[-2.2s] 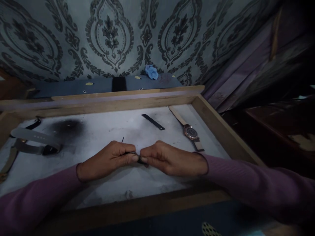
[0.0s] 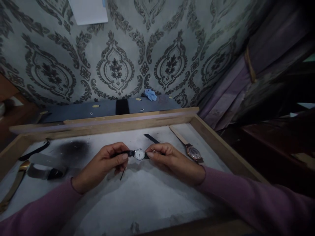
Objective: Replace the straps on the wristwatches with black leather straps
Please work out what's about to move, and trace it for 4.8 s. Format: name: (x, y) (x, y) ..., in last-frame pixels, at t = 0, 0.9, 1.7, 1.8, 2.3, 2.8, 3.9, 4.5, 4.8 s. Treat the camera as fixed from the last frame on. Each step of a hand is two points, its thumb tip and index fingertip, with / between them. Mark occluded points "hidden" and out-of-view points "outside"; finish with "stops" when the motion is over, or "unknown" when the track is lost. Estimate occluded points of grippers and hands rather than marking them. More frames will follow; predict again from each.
small silver wristwatch with black leather strap: (139, 155) (132, 147) (131, 166) (130, 163) (113, 144) (130, 157) (132, 168) (125, 165) (129, 175)
small metal pin tool: (153, 151) (150, 156) (126, 192) (126, 192) (126, 192) (147, 144) (143, 144) (137, 151) (136, 160)
left hand: (130, 154)/(129, 157) (121, 145)/(123, 147) (135, 162)/(131, 147) (133, 157)/(131, 148) (117, 139)/(116, 137) (136, 159)/(134, 151) (138, 159)/(138, 165) (134, 153)/(130, 160) (139, 160)/(134, 168)
right hand: (146, 153)/(146, 159) (145, 159)/(135, 158) (135, 181)/(123, 173) (134, 182)/(122, 173) (134, 190)/(121, 179) (138, 146)/(141, 160) (137, 151)/(140, 158) (134, 158)/(134, 166) (131, 169)/(130, 181)

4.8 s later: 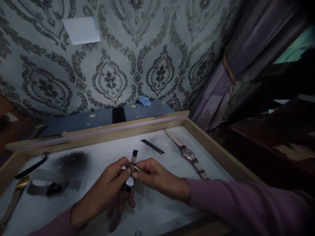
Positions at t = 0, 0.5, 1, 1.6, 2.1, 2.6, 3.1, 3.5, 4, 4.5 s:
small silver wristwatch with black leather strap: (129, 182) (134, 176) (134, 166) (134, 172) (132, 179) (128, 172) (129, 174) (117, 155) (110, 164) (119, 183)
small metal pin tool: (135, 167) (140, 157) (145, 148) (144, 156) (142, 162) (140, 161) (137, 171) (148, 158) (140, 167) (137, 171)
left hand: (138, 166)/(134, 174) (141, 178)/(133, 168) (130, 162)/(126, 158) (143, 180)/(134, 166) (139, 178)/(138, 176) (132, 168)/(134, 168) (137, 167)/(133, 171) (122, 152)/(119, 155) (117, 156)/(113, 162) (126, 173)/(121, 179)

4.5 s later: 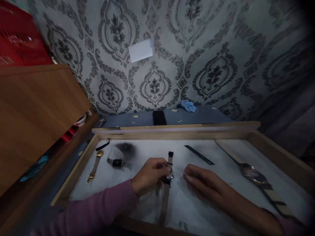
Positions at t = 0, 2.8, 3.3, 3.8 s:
small metal pin tool: (183, 173) hidden hidden (176, 168)
left hand: (176, 170)/(169, 174) (176, 172)/(172, 156) (178, 176)/(179, 165) (179, 179)/(181, 163)

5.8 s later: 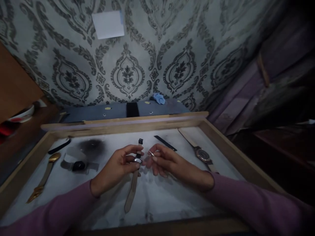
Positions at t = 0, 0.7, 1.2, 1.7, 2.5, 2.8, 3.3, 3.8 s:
small silver wristwatch with black leather strap: (138, 161) (140, 164) (143, 164) (141, 169) stops
small metal pin tool: (152, 154) hidden hidden (150, 152) (145, 165) stops
left hand: (142, 166)/(144, 150) (148, 174)/(147, 150) (145, 168)/(144, 162) (147, 163)/(141, 163) (145, 160)/(140, 163) (144, 161)/(141, 164) (145, 162)/(140, 166) (145, 160)/(143, 165)

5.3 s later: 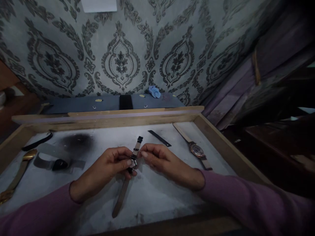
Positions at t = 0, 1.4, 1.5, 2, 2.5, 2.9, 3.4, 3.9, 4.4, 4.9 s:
small silver wristwatch with black leather strap: (133, 163) (128, 159) (127, 159) (127, 158) (128, 160) stops
small metal pin tool: (139, 152) (146, 153) (144, 155) (138, 159) (139, 161) stops
left hand: (137, 162)/(136, 162) (134, 160)/(132, 168) (134, 158)/(132, 167) (134, 156)/(132, 166) (136, 159)/(132, 170) (137, 159)/(132, 170) (135, 161)/(136, 169) stops
right hand: (140, 153)/(139, 161) (138, 157)/(138, 164) (140, 160)/(139, 164) (139, 162)/(133, 171) (142, 163)/(140, 169) (141, 164)/(136, 167) (142, 165)/(133, 165) stops

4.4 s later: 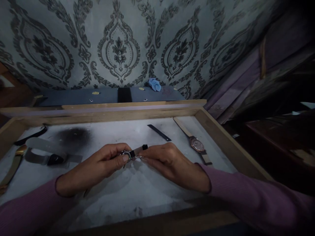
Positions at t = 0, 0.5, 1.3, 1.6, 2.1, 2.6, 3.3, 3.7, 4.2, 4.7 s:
small silver wristwatch with black leather strap: (126, 156) (126, 156) (127, 158) (128, 160) (128, 162) (127, 160) (130, 161) stops
left hand: (133, 155)/(135, 164) (133, 156)/(135, 164) (134, 157)/(136, 165) (135, 159)/(136, 168) (135, 162)/(137, 171) (133, 158)/(133, 168) (137, 164)/(139, 169) (136, 163)/(134, 171) (136, 161)/(130, 171) (137, 161)/(131, 170)
right hand: (142, 159)/(132, 159) (143, 159)/(132, 159) (145, 160)/(135, 162) (147, 159)/(139, 163) (145, 161)/(138, 166) (146, 159)/(143, 163) (141, 154)/(136, 160) (143, 161)/(139, 167) (141, 162)/(133, 167) (139, 162)/(132, 169)

